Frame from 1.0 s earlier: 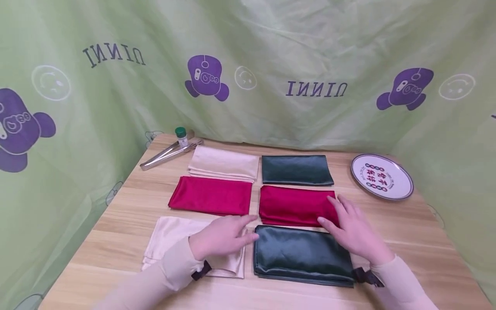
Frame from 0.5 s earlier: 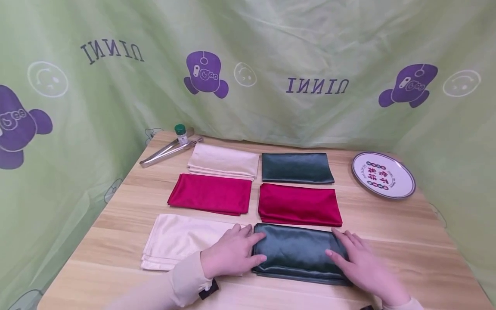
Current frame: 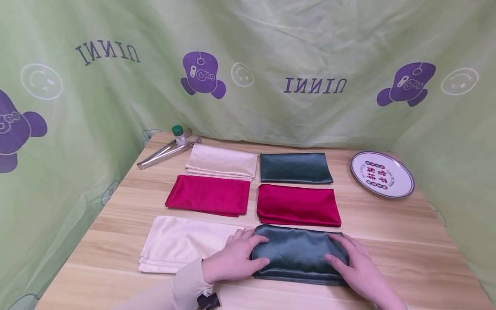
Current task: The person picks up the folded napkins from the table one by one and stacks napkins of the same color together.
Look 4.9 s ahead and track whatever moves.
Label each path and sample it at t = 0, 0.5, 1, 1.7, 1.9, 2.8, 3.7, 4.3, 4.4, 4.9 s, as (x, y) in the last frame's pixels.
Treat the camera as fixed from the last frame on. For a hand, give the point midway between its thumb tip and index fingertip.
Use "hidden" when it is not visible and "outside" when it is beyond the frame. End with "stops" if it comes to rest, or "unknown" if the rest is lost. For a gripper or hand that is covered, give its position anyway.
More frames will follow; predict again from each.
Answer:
folded dark green satin napkin: (300, 254) (300, 255) (299, 257) (296, 229) (295, 224) (294, 195) (297, 164) (296, 164) stops
left hand: (270, 252) (266, 248) (262, 244) (257, 216) (256, 212) (258, 185) (267, 154) (265, 156) (266, 157) (264, 160)
right hand: (327, 247) (335, 246) (337, 248) (336, 220) (333, 214) (330, 185) (325, 152) (326, 153) (325, 153) (325, 159)

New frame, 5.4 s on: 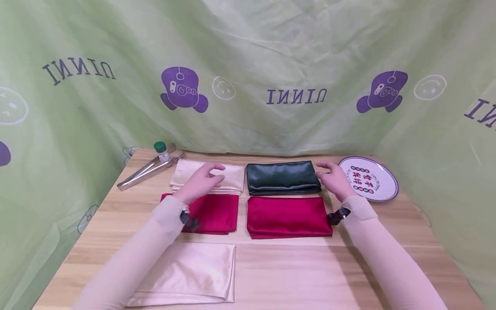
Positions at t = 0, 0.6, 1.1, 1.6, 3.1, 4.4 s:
folded cream satin napkin: (184, 273) (184, 273) (184, 273) (173, 279) (163, 280) (174, 234)
left hand: (225, 174) (182, 203) (144, 234) (149, 252) (133, 261) (138, 219)
right hand: (318, 168) (269, 205) (241, 258) (229, 274) (219, 264) (229, 220)

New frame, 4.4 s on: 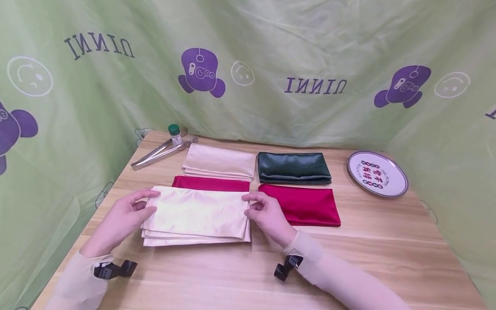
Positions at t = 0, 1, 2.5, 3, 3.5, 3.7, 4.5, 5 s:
folded cream satin napkin: (197, 215) (217, 162) (220, 160) stops
left hand: (156, 201) (179, 150) (183, 152) (229, 174) (263, 202) (266, 207) (273, 208) (271, 200)
right hand: (243, 206) (254, 156) (259, 156) (261, 165) (301, 188) (324, 195) (325, 206) (330, 202)

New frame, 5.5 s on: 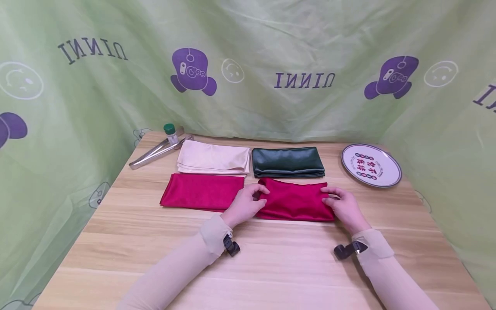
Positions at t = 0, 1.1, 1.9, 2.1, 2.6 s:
folded crimson satin napkin: (294, 201) (287, 195) (225, 193) (214, 192) (204, 190)
left hand: (268, 197) (253, 191) (192, 186) (180, 186) (168, 187)
right hand: (324, 195) (320, 189) (259, 187) (248, 186) (237, 184)

